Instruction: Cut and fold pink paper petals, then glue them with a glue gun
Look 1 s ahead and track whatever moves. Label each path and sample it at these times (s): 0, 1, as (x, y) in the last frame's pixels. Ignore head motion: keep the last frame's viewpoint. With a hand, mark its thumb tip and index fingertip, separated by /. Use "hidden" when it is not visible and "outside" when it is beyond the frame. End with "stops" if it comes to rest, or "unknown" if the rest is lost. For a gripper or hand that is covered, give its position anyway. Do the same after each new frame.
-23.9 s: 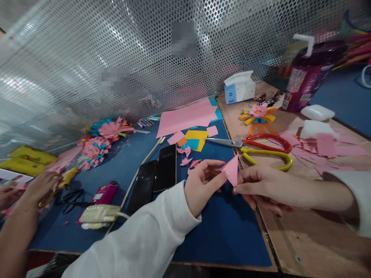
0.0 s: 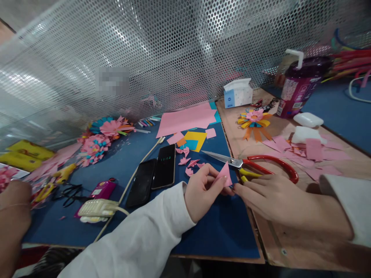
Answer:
folded pink paper triangle: (225, 175) (211, 164)
left hand: (230, 177)/(221, 181) (218, 165)/(213, 169)
right hand: (246, 192)/(247, 201) (247, 171)/(253, 168)

